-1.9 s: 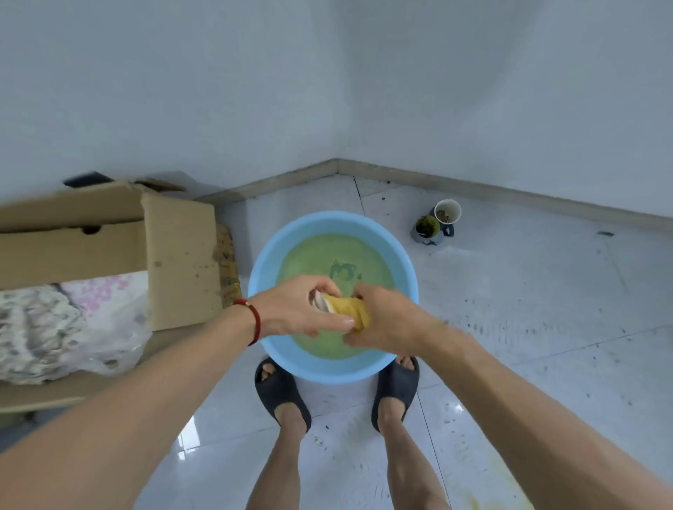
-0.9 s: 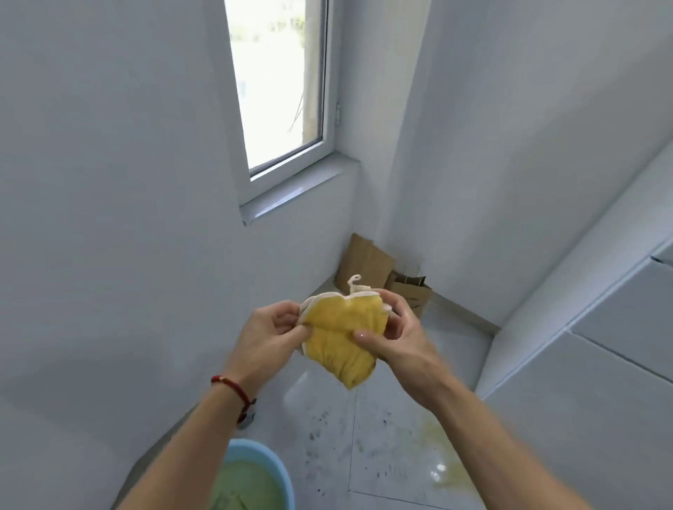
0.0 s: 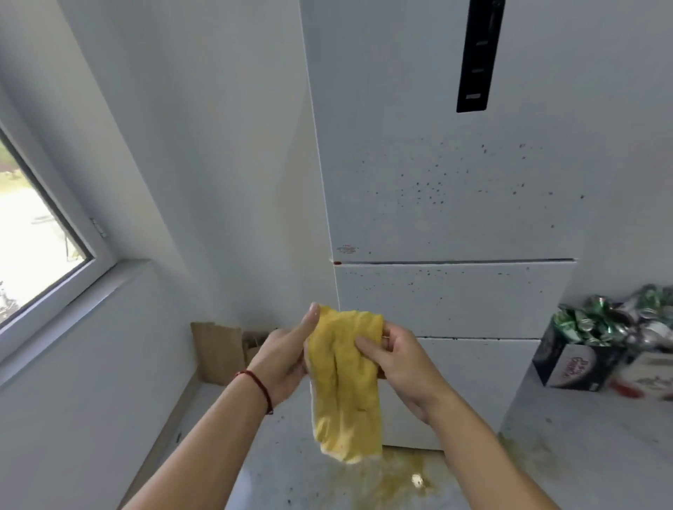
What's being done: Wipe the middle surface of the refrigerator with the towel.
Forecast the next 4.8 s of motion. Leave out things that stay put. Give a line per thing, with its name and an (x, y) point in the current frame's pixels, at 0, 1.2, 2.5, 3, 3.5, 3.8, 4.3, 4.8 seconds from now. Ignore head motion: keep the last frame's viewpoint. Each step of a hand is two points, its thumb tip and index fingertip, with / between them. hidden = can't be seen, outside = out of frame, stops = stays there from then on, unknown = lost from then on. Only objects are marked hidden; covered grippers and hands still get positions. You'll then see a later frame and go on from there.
yellow towel with white trim: (345, 381) (463, 226) (507, 138) (590, 145) (553, 167) (533, 193) (450, 207) (339, 221)
left hand: (323, 312)/(335, 334) (457, 182)/(448, 180) (310, 160)/(318, 139) (438, 159)/(453, 139) (436, 195)/(451, 183) (359, 234)/(359, 212) (301, 235)/(293, 229) (312, 226)/(308, 222)
right hand: (356, 338)/(350, 332) (520, 200)/(467, 210) (487, 150)/(522, 116) (568, 154)/(612, 120) (519, 184)/(543, 143) (514, 183)/(555, 179) (433, 228)/(434, 192) (343, 238)/(320, 216)

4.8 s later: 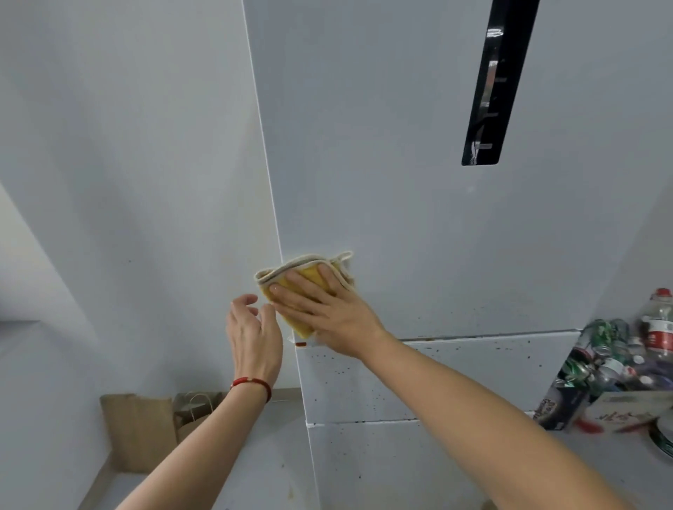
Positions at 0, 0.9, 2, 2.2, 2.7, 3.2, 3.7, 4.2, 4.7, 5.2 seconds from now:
yellow towel with white trim: (303, 294) (304, 327) (587, 289) (506, 246) (528, 288) (455, 343) (312, 380) (469, 355) (412, 359) (446, 354)
white middle refrigerator door: (431, 380) (431, 380) (431, 380) (431, 380) (431, 380) (424, 382) (422, 408) (433, 411) (449, 412) (415, 410)
left hand: (265, 306)/(259, 297) (249, 343)/(241, 329) (389, 338)/(391, 317) (382, 317)/(383, 301) (289, 346)/(274, 324) (302, 359)/(294, 345) (299, 405)/(283, 380) (306, 403)/(297, 381) (308, 404)/(294, 387) (301, 386)/(287, 370)
right hand: (308, 316)/(276, 290) (322, 334)/(292, 322) (561, 290)/(604, 277) (460, 260)/(498, 224) (502, 296)/(542, 277) (455, 363)/(458, 326) (327, 402)/(298, 380) (485, 382)/(457, 346) (416, 381)/(397, 362) (458, 375)/(435, 347)

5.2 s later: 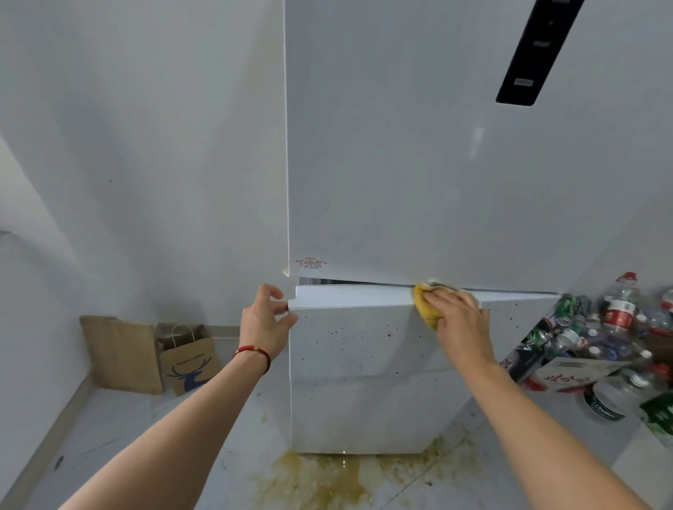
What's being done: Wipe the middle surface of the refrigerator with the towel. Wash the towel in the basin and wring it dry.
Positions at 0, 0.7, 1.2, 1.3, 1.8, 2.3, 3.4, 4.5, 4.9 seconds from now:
yellow towel with white trim: (435, 302) (413, 355) (226, 497) outside hidden hidden outside outside outside
left hand: (294, 316)/(281, 301) (308, 329)/(296, 307) outside/(187, 497) outside unknown
right hand: (443, 321)/(426, 294) (432, 345)/(425, 346) (244, 459)/(212, 473) outside unknown

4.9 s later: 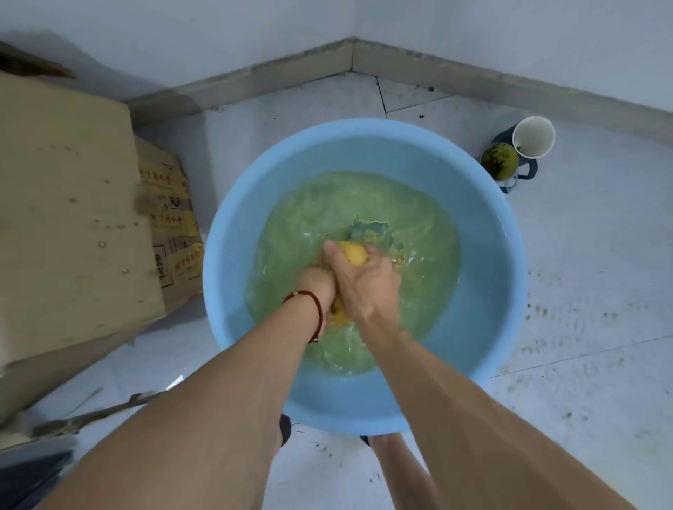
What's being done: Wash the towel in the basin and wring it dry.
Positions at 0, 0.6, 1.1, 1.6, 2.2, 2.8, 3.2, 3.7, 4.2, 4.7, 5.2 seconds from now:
yellow towel with white trim: (347, 271) (345, 261) (357, 257) (349, 286) (376, 304) (429, 326) (380, 340) (369, 327) (416, 427) (372, 339) (423, 380)
left hand: (332, 247)/(344, 274) (338, 247)/(355, 269) (331, 241)/(332, 248) (357, 236)/(344, 257) (385, 329)/(391, 301) (382, 307)/(387, 321) (351, 293)/(370, 284) (339, 376)/(351, 366) (387, 311)/(394, 323) (336, 368)/(339, 355) (395, 313)/(404, 319)
right hand: (334, 238)/(347, 255) (346, 245)/(349, 241) (357, 259)/(375, 234) (357, 234)/(373, 250) (384, 334)/(398, 304) (526, 283)/(480, 315) (329, 387)/(362, 375) (377, 355)/(380, 302) (434, 429)/(292, 420) (373, 360)/(376, 335) (461, 329)/(400, 350)

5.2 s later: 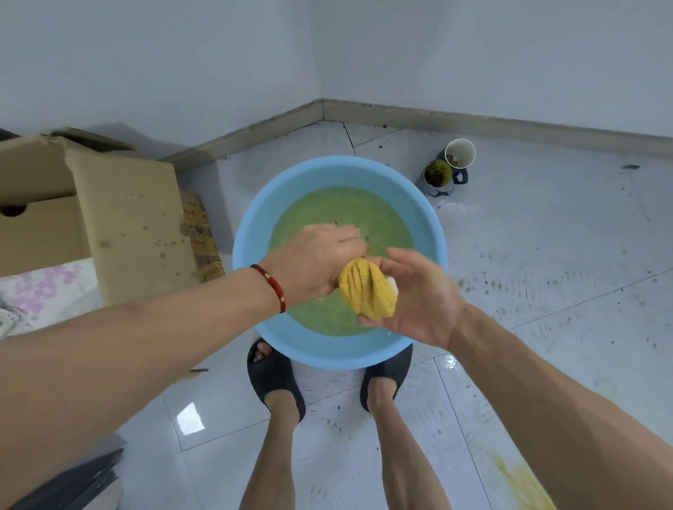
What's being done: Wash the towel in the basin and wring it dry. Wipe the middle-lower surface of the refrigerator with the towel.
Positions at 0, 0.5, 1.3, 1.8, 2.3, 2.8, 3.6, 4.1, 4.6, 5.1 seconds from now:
yellow towel with white trim: (366, 288) (338, 282) (353, 305) (347, 303) (338, 287) (390, 282) hidden hidden hidden hidden
left hand: (351, 259)/(354, 260) (321, 252)/(316, 263) (325, 281)/(335, 286) (327, 266)/(330, 276) (322, 292)/(318, 292) (407, 306)/(388, 260) unknown
right hand: (377, 254)/(350, 271) (320, 314)/(333, 314) (348, 313)/(347, 323) (320, 322)/(311, 318) (351, 293)/(345, 291) (378, 343)/(418, 283) unknown

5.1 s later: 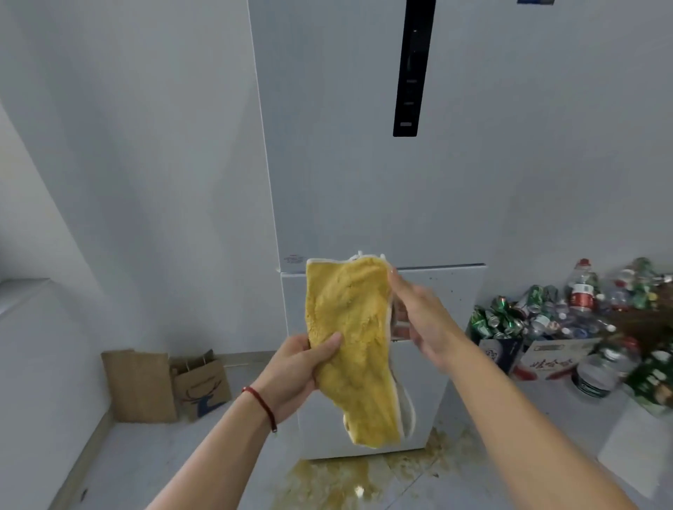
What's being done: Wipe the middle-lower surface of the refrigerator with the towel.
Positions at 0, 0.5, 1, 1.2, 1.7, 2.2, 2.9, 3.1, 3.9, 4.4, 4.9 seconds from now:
yellow towel with white trim: (355, 347) (335, 433) (330, 430) (332, 429) (330, 431) (354, 384) (384, 338) (405, 316) (338, 283) (338, 283) (448, 287)
left hand: (346, 337)/(348, 342) (323, 429)/(325, 412) (306, 397)/(315, 410) (305, 397)/(315, 400) (309, 422)/(311, 425) (333, 365)/(336, 351) (353, 299)/(349, 307) (306, 304)/(305, 302) (292, 303)/(285, 284) (298, 282)/(287, 267) (296, 294)/(287, 276)
right hand: (383, 273)/(364, 295) (358, 424)/(364, 404) (353, 414)/(360, 404) (354, 408)/(349, 410) (358, 388)/(360, 383) (376, 382)/(380, 366) (410, 313)/(383, 326) (420, 291)/(401, 302) (321, 291)/(325, 272) (325, 297)/(321, 278) (432, 281)/(454, 266)

